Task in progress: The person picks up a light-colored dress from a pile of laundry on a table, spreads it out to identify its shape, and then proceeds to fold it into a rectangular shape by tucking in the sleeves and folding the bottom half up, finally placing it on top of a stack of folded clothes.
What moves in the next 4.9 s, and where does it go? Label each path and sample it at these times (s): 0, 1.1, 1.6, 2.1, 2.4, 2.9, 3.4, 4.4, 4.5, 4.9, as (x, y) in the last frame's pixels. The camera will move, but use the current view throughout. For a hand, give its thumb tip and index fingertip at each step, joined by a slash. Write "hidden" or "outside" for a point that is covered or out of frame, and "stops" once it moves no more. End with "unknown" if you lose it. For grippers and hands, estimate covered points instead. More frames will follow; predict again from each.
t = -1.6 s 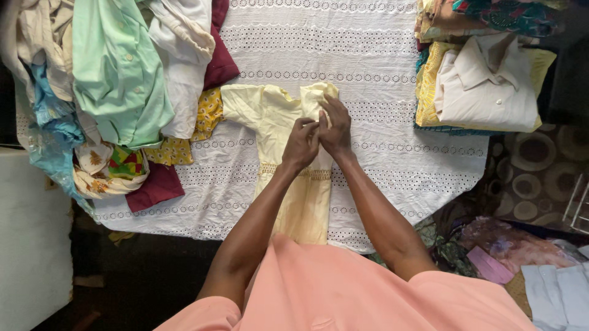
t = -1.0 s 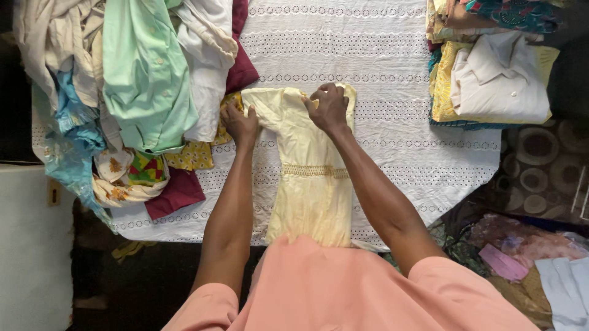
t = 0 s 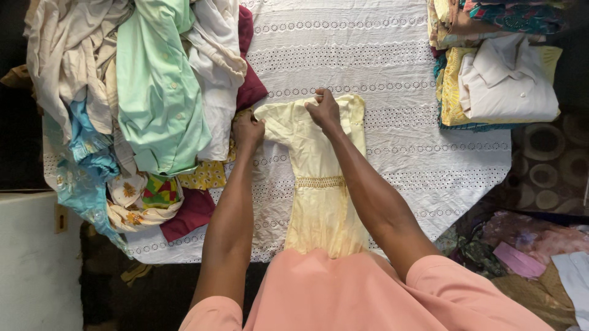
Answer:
pale yellow dress: (320, 175) (338, 177) (348, 182) (350, 183) (348, 179) (344, 183) (344, 186) (347, 190) (348, 189) (351, 179)
left hand: (264, 120)/(256, 120) (291, 94)/(288, 96) (349, 93)/(343, 92) (354, 109)/(350, 105) (332, 173)/(329, 173) (328, 238)/(317, 229) (348, 269)/(342, 258) (345, 255)/(340, 243) (348, 251)/(341, 236) (338, 211)/(333, 206)
right hand: (307, 104)/(318, 92) (299, 180)/(310, 163) (328, 182)/(334, 173) (347, 179)/(351, 174) (342, 175)/(344, 172) (337, 171)/(337, 166) (338, 169)/(338, 164) (344, 174)/(346, 170) (345, 173)/(347, 169) (360, 166)/(351, 162)

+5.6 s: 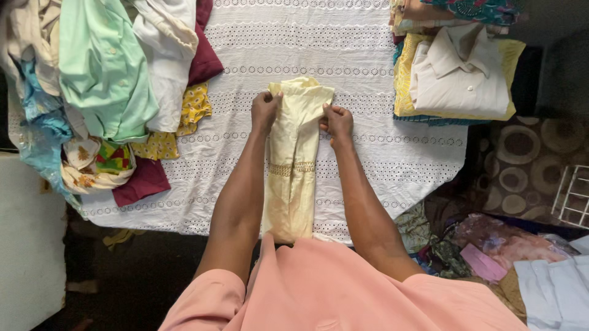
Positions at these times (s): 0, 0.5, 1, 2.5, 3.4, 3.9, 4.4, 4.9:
pale yellow dress: (293, 161) (297, 157) (298, 161) (301, 162) (299, 165) (304, 174) (302, 171) (298, 168)
left hand: (281, 94)/(276, 99) (282, 84)/(270, 76) (294, 110)/(296, 107) (274, 189)/(270, 181) (271, 243)/(271, 235) (292, 243)/(288, 227) (297, 240)/(295, 234) (282, 258)/(283, 251)
right hand: (325, 104)/(326, 108) (320, 112)/(326, 111) (308, 107)/(319, 97) (311, 186)/(316, 184) (285, 232)/(293, 230) (292, 251)/(299, 251) (296, 242)/(304, 230) (299, 268)/(303, 258)

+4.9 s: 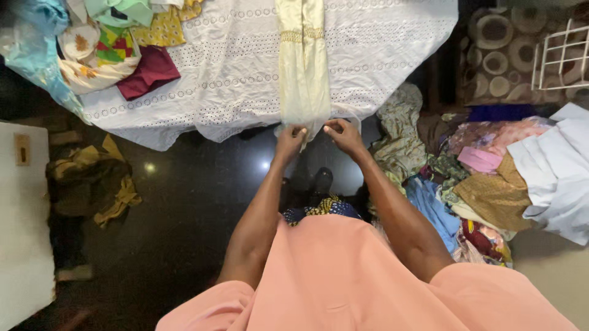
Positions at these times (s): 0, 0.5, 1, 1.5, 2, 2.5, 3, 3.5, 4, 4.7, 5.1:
pale yellow dress: (304, 57) (301, 47) (301, 47) (294, 52) (289, 29) (294, 30) (301, 70) (303, 73) (300, 73) (302, 71) (299, 61)
left hand: (305, 131)/(304, 129) (284, 83)/(282, 82) (278, 8)/(275, 17) outside outside outside outside/(294, 15) (287, 28)/(282, 35) (284, 6)/(281, 8) (282, 26)/(274, 38) (288, 5)/(282, 2)
right hand: (326, 129)/(327, 125) (335, 66)/(334, 65) outside/(324, 6) outside outside outside (308, 38)/(305, 23) (335, 36)/(334, 34) (318, 7)/(321, 13) (314, 28)/(322, 41) (311, 13)/(313, 16)

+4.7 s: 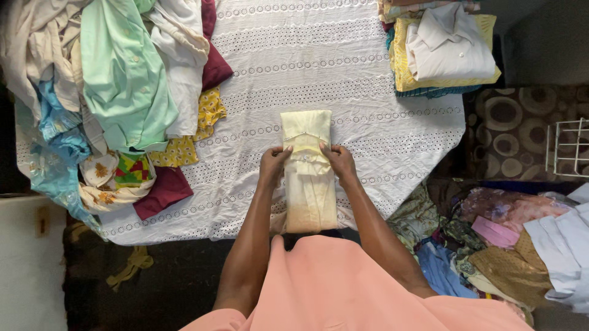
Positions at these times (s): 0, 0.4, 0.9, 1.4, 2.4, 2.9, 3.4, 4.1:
pale yellow dress: (309, 170) (306, 163) (307, 123) (307, 126) (311, 156) (312, 165) (312, 167) (305, 137)
left hand: (290, 148)/(283, 151) (296, 138)/(290, 126) (290, 72)/(284, 61) (301, 98)/(297, 92) (287, 110)/(302, 109) (304, 113)/(301, 121) (294, 145)/(284, 145) (290, 91)/(288, 86)
right hand: (320, 147)/(328, 150) (317, 137)/(319, 133) (317, 71)/(322, 69) (313, 47)/(315, 29) (321, 119)/(316, 111) (319, 168)/(315, 159) (323, 143)/(328, 144) (314, 99)/(315, 90)

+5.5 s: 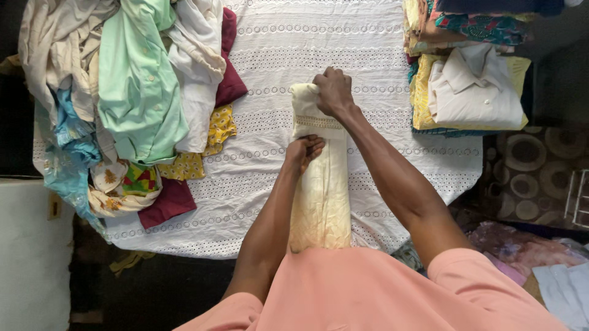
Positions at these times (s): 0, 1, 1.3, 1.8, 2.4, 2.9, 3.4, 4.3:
pale yellow dress: (320, 165) (319, 201) (319, 201) (317, 168) (319, 155) (321, 161) (321, 188) (317, 192)
left hand: (310, 143)/(316, 137) (305, 146)/(296, 143) (307, 177)/(297, 173) (306, 127)/(302, 118) (312, 128)/(308, 118) (323, 135)/(314, 135) (297, 132)/(311, 132) (304, 170)/(297, 164)
right hand: (323, 98)/(318, 89) (339, 187)/(339, 178) (339, 180)/(353, 175) (335, 133)/(342, 122) (338, 95)/(344, 78) (319, 97)/(317, 83) (330, 153)/(323, 143) (335, 172)/(351, 165)

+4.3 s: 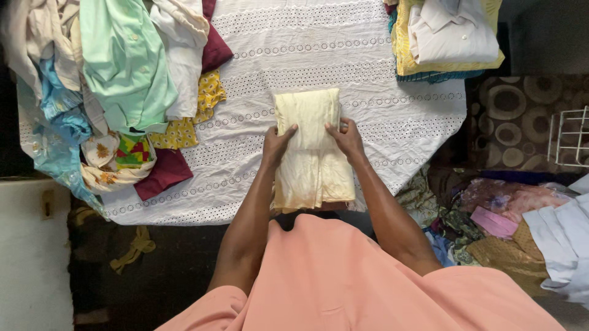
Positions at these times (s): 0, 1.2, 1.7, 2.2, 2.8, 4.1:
pale yellow dress: (311, 149) (305, 95) (309, 114) (307, 131) stops
left hand: (296, 127)/(289, 126) (310, 97)/(306, 92) (301, 112)/(302, 115) (270, 125)/(272, 125) (299, 209)/(294, 203) (277, 127)/(270, 124)
right hand: (326, 126)/(341, 121) (302, 59)/(302, 45) (310, 85)/(307, 71) (311, 163)/(304, 148) (307, 206)/(312, 203) (345, 106)/(352, 107)

